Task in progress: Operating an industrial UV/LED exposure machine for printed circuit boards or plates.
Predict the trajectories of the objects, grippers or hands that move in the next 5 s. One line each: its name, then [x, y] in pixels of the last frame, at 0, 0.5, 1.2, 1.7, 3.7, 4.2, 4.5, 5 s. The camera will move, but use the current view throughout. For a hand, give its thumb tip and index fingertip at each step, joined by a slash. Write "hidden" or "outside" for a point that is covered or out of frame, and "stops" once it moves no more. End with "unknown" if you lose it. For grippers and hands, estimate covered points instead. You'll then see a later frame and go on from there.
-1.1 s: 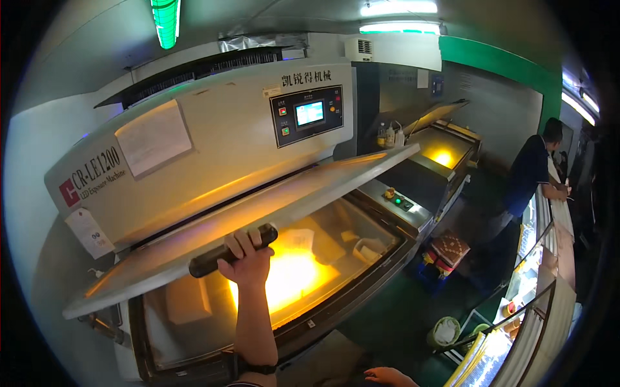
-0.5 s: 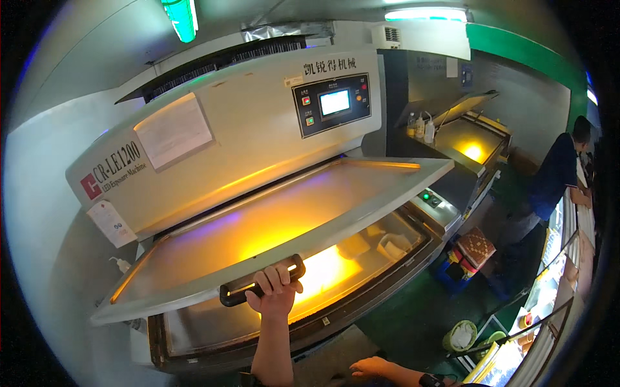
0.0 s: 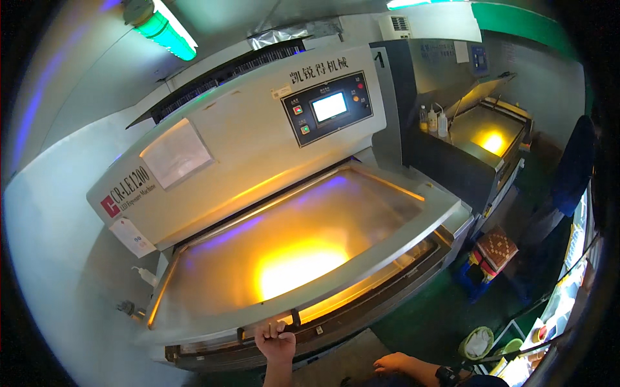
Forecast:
gray-framed translucent exposure tray lid with black handle: [289, 247] [308, 259] [302, 265] [302, 265] [302, 265] [287, 266] [285, 255] [262, 249]
left hand: [258, 327]/[267, 335] [288, 344]/[291, 349] [303, 350]/[308, 351] [303, 361]/[309, 362] [250, 351]/[262, 348] [260, 349]/[269, 349] [253, 341]/[263, 342] [277, 350]/[279, 349]
right hand: [376, 372]/[374, 365] [409, 363]/[408, 358] [436, 212]/[441, 203] [448, 209]/[453, 198] [315, 347]/[309, 333] [315, 344]/[308, 333] [302, 324]/[296, 313] [296, 277]/[291, 272]

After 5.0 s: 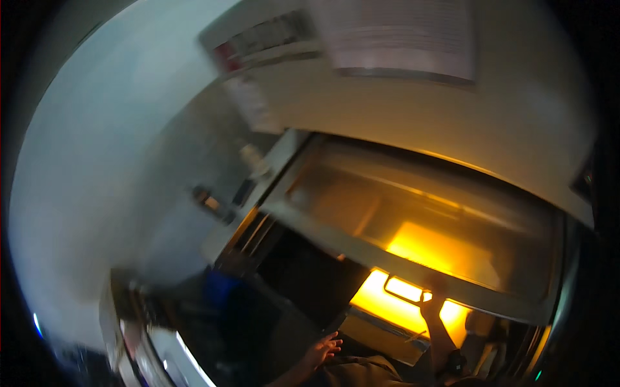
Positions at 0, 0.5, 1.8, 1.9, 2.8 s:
gray-framed translucent exposure tray lid with black handle: [421, 218] [423, 186] hidden hidden hidden
gray-framed translucent exposure tray lid with black handle: hidden [410, 235] [350, 313] [381, 295] [431, 265]
left hand: [333, 342]/[335, 334] [341, 348]/[350, 340] [211, 292]/[238, 264] [201, 296]/[226, 264] [197, 254]/[224, 224]
right hand: [424, 291]/[427, 283] [427, 269]/[440, 255] outside [428, 366]/[453, 366] [454, 330]/[461, 333]

